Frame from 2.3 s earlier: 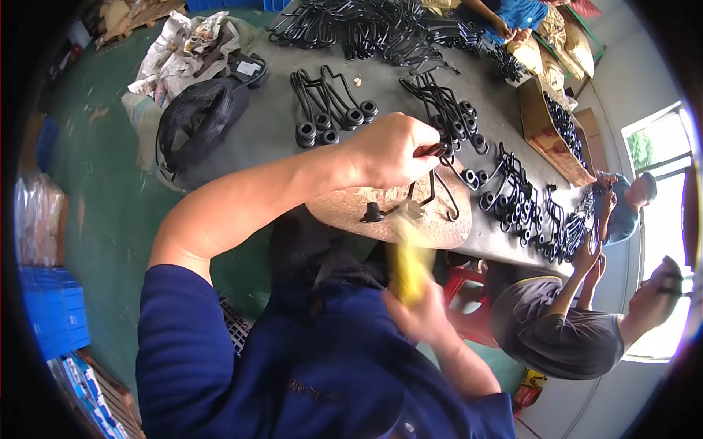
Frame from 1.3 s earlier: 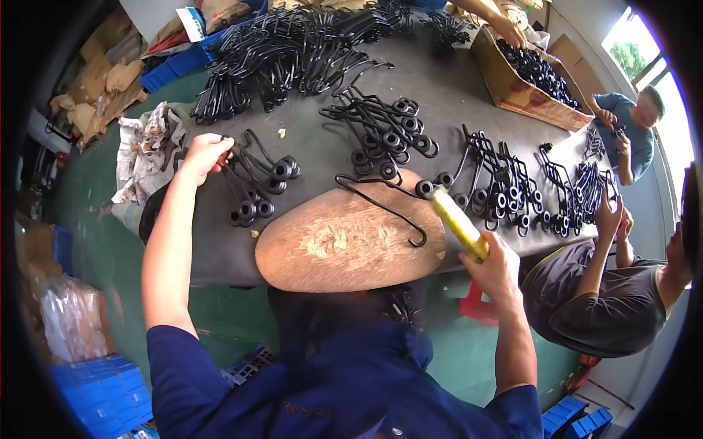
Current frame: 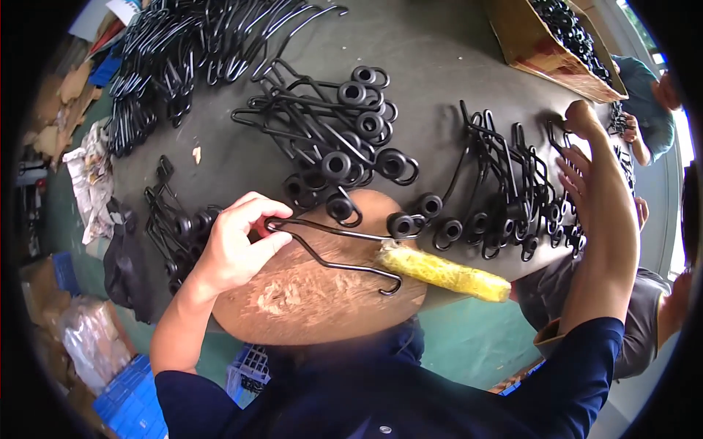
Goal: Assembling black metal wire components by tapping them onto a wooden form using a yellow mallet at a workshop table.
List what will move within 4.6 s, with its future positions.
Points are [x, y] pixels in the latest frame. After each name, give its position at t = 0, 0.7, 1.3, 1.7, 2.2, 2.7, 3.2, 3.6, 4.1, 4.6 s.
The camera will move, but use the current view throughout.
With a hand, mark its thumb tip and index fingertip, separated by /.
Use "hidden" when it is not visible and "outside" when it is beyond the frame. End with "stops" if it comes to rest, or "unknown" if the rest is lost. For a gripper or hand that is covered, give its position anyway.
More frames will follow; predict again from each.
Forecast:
yellow-handled mallet: [445, 272] [445, 272] [445, 272] [445, 272] [445, 272] [445, 272] [440, 262] [428, 316] outside [433, 383]
black wire component with rollers: [335, 244] [268, 415] [271, 374] [274, 371] [283, 365] [283, 362] outside [287, 436] [295, 420] [302, 397]
small black roller: hidden [428, 293] [318, 317] [322, 335] [317, 327] [319, 316] [257, 400] [324, 398] [328, 391] [325, 379]
left hand: [282, 238]/[284, 216] [283, 384]/[259, 380] [286, 412]/[261, 414] [294, 413]/[265, 415] [302, 417]/[274, 419] [303, 418]/[274, 417] [245, 395]/[233, 389] [285, 374]/[292, 377] [301, 368]/[304, 366] [314, 364]/[318, 352]
right hand: [570, 123]/[572, 119] [423, 311]/[431, 279] [318, 331]/[321, 310] [321, 343]/[319, 327] [315, 339]/[325, 323] [315, 328]/[329, 312] [455, 283]/[470, 256] [439, 312]/[424, 313] [393, 423]/[398, 422] [387, 380]/[402, 370]

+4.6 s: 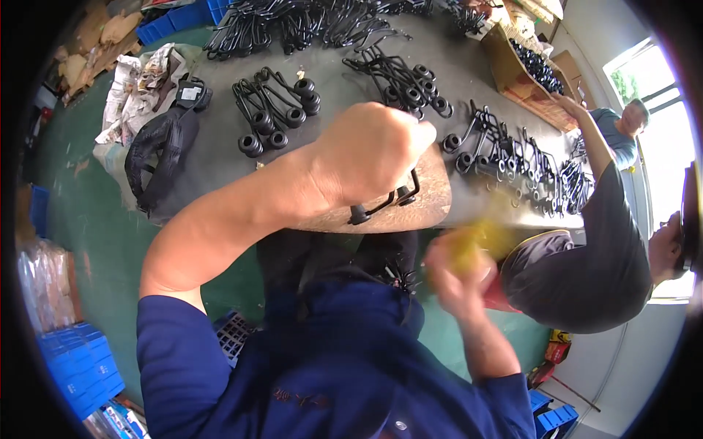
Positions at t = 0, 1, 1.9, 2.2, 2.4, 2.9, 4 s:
yellow-handled mallet: [478, 236] [454, 218] [483, 203] [488, 200] [489, 199] [493, 204] [485, 208]
black wire component with rollers: [393, 195] [337, 93] hidden hidden hidden hidden hidden
small black roller: [405, 195] [384, 120] hidden hidden hidden hidden hidden
black wire component with rollers: hidden hidden hidden [485, 144] [472, 145] [483, 142] [527, 150]
left hand: [414, 150]/[418, 142] [313, 26]/[320, 26] [406, 74]/[406, 65] [485, 107]/[468, 104] [471, 111]/[455, 100] [477, 104]/[478, 99] [553, 141]/[550, 137]
right hand: [434, 252]/[445, 243] [434, 255]/[445, 242] [457, 222]/[455, 218] [456, 222]/[452, 219] [453, 223]/[452, 218] [452, 226]/[447, 219] [442, 230]/[444, 222]

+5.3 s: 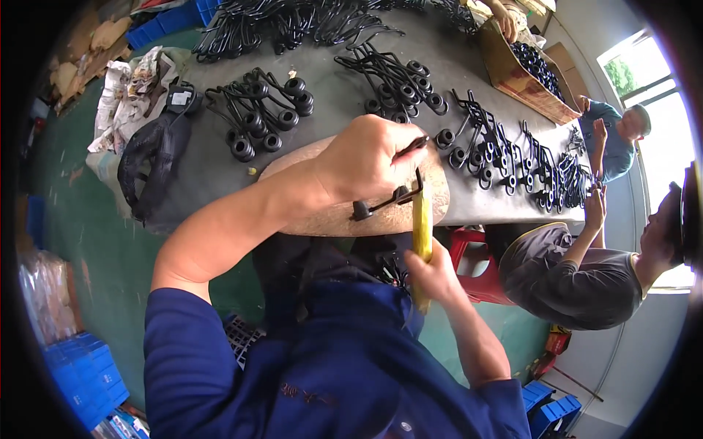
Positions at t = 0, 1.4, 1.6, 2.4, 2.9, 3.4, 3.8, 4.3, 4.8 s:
yellow-handled mallet: [422, 236] [494, 228] [512, 226] [512, 217] [513, 239] [575, 272] [528, 268] [453, 246] [483, 215]
black wire component with rollers: [392, 195] [235, 110] hidden hidden hidden hidden hidden hidden hidden
black wire component with rollers: hidden hidden [514, 157] [515, 172] [552, 146] [445, 193] [412, 206] [394, 158] [259, 104]
left hand: [422, 159]/[411, 158] [216, 82]/[207, 85] [321, 30]/[316, 18] [518, 140]/[518, 136] [545, 111]/[548, 108] [443, 167]/[457, 159] [441, 158]/[444, 153] [403, 106]/[403, 97] [219, 74]/[220, 72]
right hand: [407, 257]/[415, 250] [475, 227]/[478, 225] [503, 216]/[502, 215] [501, 210]/[501, 209] [494, 236]/[499, 229] [529, 266]/[541, 231] [470, 273]/[477, 260] [428, 277]/[437, 262] [460, 226]/[465, 220]

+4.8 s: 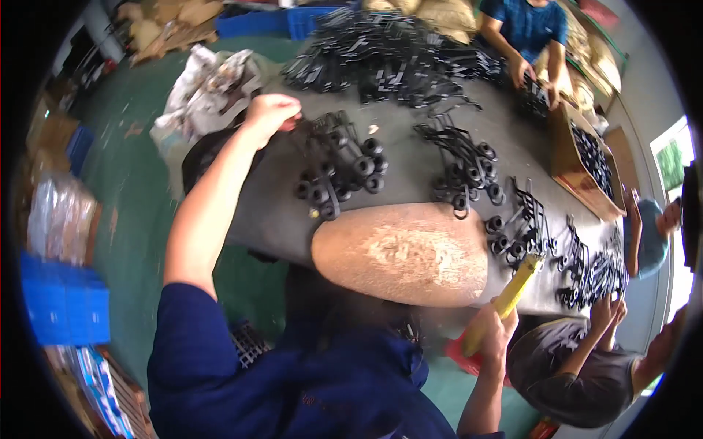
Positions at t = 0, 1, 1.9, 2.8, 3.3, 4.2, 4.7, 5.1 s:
yellow-handled mallet: [509, 299] [533, 294] [579, 344] [487, 309] [480, 250] hidden hidden hidden
black wire component with rollers: hidden [532, 215] [494, 277] [465, 254] [331, 149] hidden hidden hidden
bunch of black wire components: [338, 170] [338, 170] [338, 170] [338, 170] [338, 170] [334, 163] [233, 218] [186, 371]
left hand: [297, 106]/[298, 104] [540, 181]/[537, 181] [497, 261]/[509, 259] [484, 209]/[483, 202] [308, 89]/[310, 89] [327, 129]/[335, 142] [220, 209]/[230, 198] [170, 381]/[174, 367]
right hand: [485, 305]/[491, 300] [508, 292]/[512, 290] [546, 334]/[562, 316] [456, 332]/[467, 325] [485, 271]/[500, 259] [364, 147]/[367, 142] [267, 247]/[284, 172] [201, 345]/[185, 301]

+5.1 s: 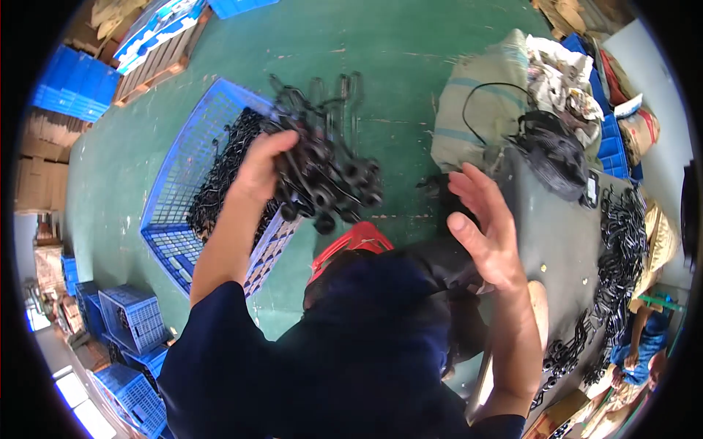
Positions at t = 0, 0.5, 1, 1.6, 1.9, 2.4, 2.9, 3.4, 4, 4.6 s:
yellow-handled mallet: hidden hidden [521, 394] [503, 404] [485, 412] [472, 409] [471, 411] [474, 413] outside [486, 390]
bunch of black wire components: [321, 154] [222, 200] hidden hidden hidden hidden hidden hidden hidden hidden
black wire component with rollers: hidden hidden hidden hidden [519, 376] [516, 376] outside [524, 405] [520, 407] [521, 399]
left hand: [295, 133]/[314, 131] [224, 185]/[222, 183] [290, 147]/[288, 136] [539, 398]/[545, 393] [537, 393]/[540, 380] [534, 391]/[537, 381] outside [543, 408]/[549, 410] [540, 413]/[545, 412] [547, 411]/[552, 405]
right hand: [451, 223]/[472, 170] [539, 264]/[547, 244] [498, 367]/[516, 361] [479, 408]/[492, 412] [464, 410]/[464, 401] [448, 406]/[452, 391] [450, 396]/[454, 389] [457, 399]/[456, 397] [475, 429]/[479, 430] [455, 388]/[455, 391]

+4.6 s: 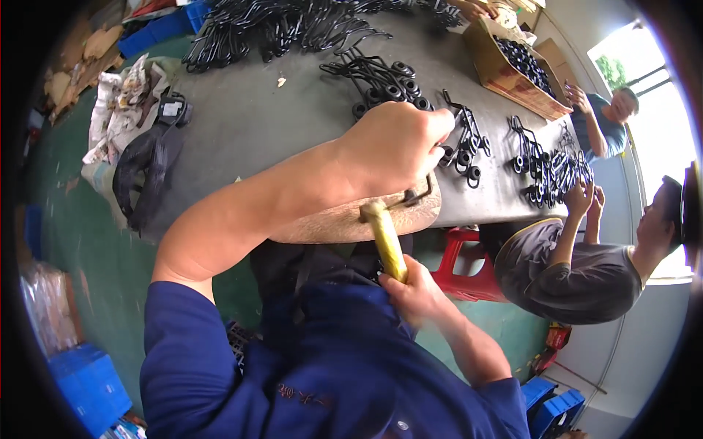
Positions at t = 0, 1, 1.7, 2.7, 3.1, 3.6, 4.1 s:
yellow-handled mallet: [389, 247] [503, 186] [502, 182] [471, 219] [431, 236] [433, 225] [392, 249]
black wire component with rollers: [409, 194] [263, 124] stops
black wire component with rollers: [465, 121] [465, 121] [456, 121] [416, 178] [408, 186] [406, 183] [414, 185]
left hand: [435, 146]/[424, 140] [347, 59]/[342, 51] [457, 96]/[445, 76] [434, 156]/[435, 152] [428, 149]/[424, 151] [428, 141]/[424, 141] [427, 143]/[413, 146]
right hand: [387, 280]/[398, 269] [492, 184]/[491, 186] [485, 182]/[485, 184] [448, 234]/[451, 226] [417, 249]/[420, 249] [419, 244]/[423, 243] [394, 277]/[398, 266]

